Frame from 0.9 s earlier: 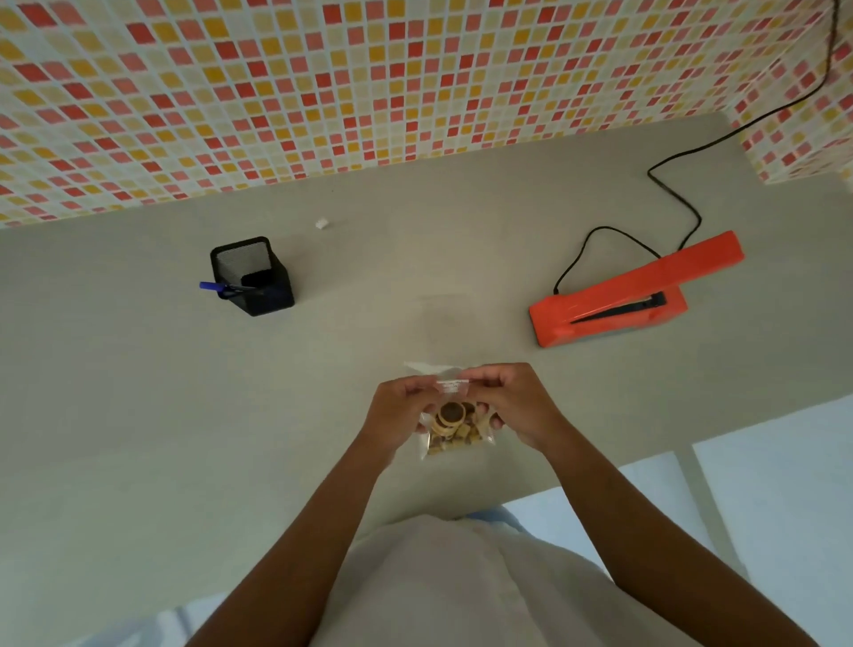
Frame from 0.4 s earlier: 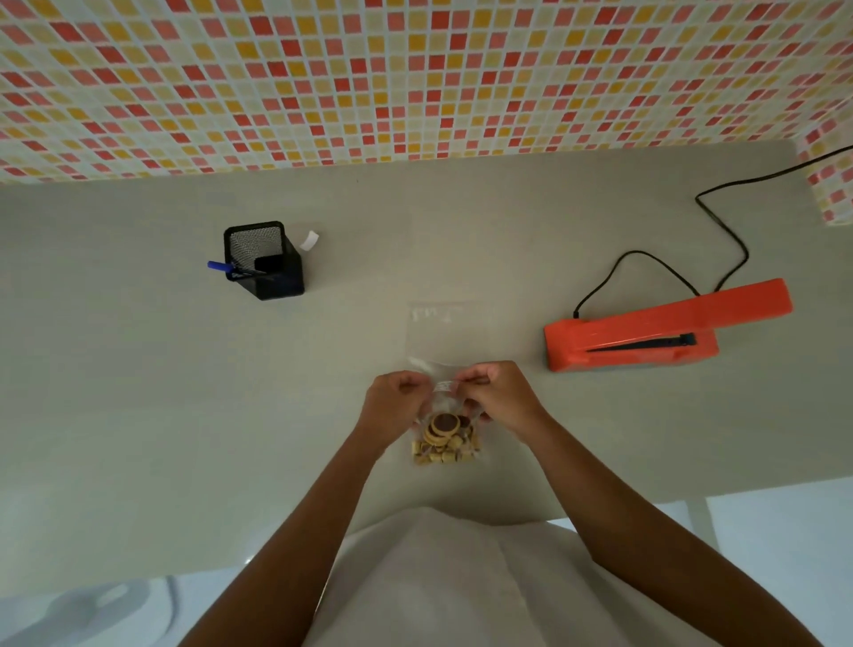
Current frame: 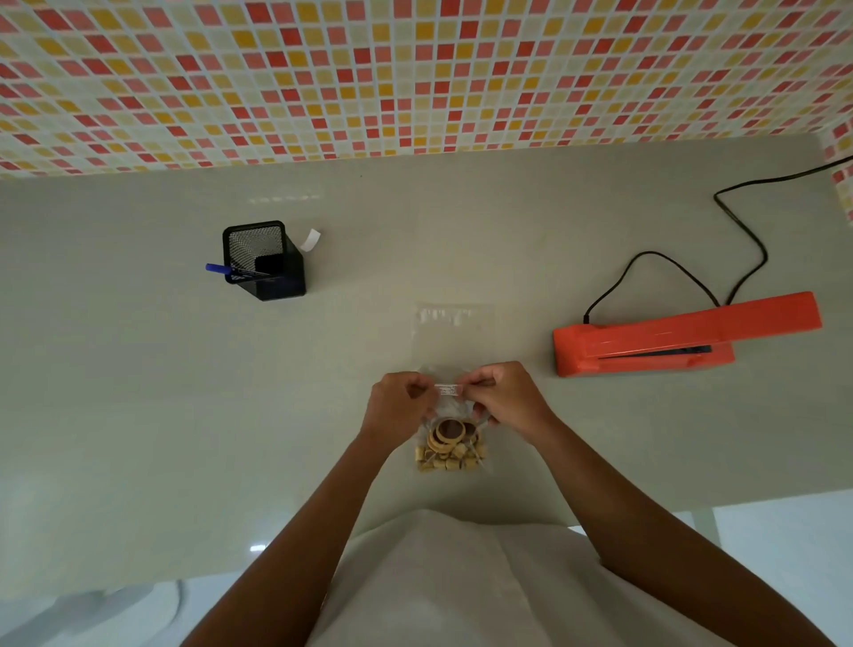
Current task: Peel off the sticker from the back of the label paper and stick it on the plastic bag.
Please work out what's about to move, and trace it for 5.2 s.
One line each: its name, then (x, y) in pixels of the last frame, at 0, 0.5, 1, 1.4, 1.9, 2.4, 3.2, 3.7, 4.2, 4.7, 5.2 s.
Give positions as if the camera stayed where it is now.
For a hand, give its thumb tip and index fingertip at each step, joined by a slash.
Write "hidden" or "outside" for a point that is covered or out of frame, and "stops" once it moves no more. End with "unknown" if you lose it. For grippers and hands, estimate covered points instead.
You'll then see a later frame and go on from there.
left hand: (431, 393)/(439, 391) (435, 393)/(438, 398) (434, 389)/(435, 403) (436, 387)/(435, 399) (441, 389)/(436, 404) (442, 387)/(431, 396) (426, 386)/(424, 389) (437, 384)/(421, 382) (433, 392)/(420, 382) (426, 403)/(425, 387) (443, 394)/(425, 388)
right hand: (458, 390)/(459, 387) (458, 394)/(462, 391) (457, 391)/(463, 392) (452, 391)/(459, 392) (451, 392)/(458, 393) (451, 388)/(467, 394) (455, 389)/(475, 393) stops

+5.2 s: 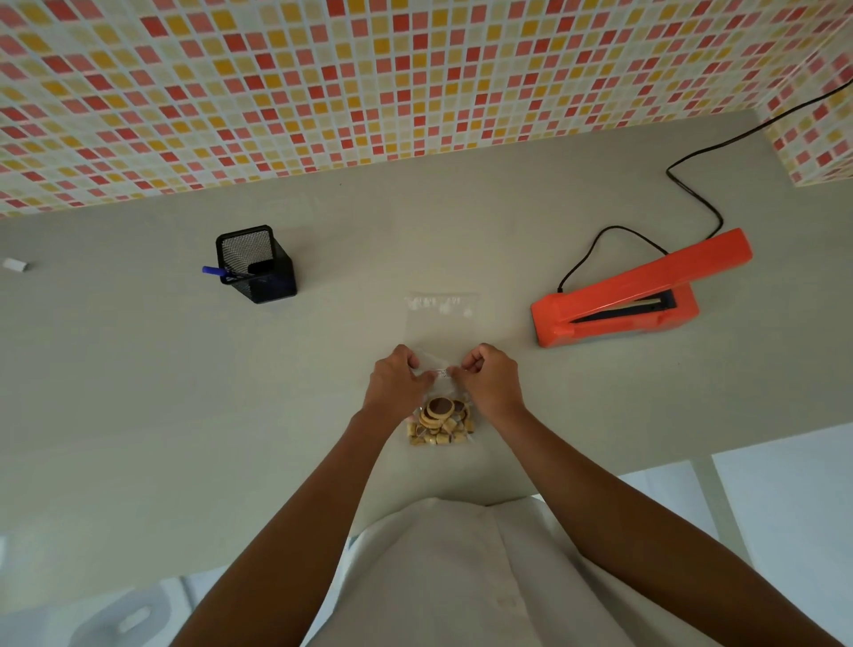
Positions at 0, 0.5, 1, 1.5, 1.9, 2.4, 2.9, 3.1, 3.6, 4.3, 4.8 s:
clear plastic bag of biscuits with a label: (441, 390) (441, 392) (440, 392) (432, 394) (432, 399) (407, 339) (387, 264) (385, 260) stops
orange heat sealer: (621, 302) (621, 302) (621, 302) (621, 302) (621, 302) (621, 302) (621, 302) (621, 302) (621, 302) (622, 306) (602, 280)
left hand: (432, 372)/(415, 369) (429, 370)/(416, 372) (412, 374)/(415, 373) (421, 374)/(402, 376) (397, 368)/(381, 381) (372, 347)/(376, 345) (349, 270)/(360, 272) (348, 268)/(358, 274) (418, 277)/(409, 261) (567, 360)/(537, 313) (546, 325)/(531, 283)
right hand: (449, 368)/(465, 370) (451, 373)/(469, 379) (458, 376)/(465, 376) (442, 374)/(456, 375) (458, 376)/(469, 380) (438, 326)/(439, 321) (420, 256)/(419, 255) (416, 247)/(418, 249) (454, 268)/(459, 260) (686, 346)/(698, 328) (659, 313)/(652, 308)

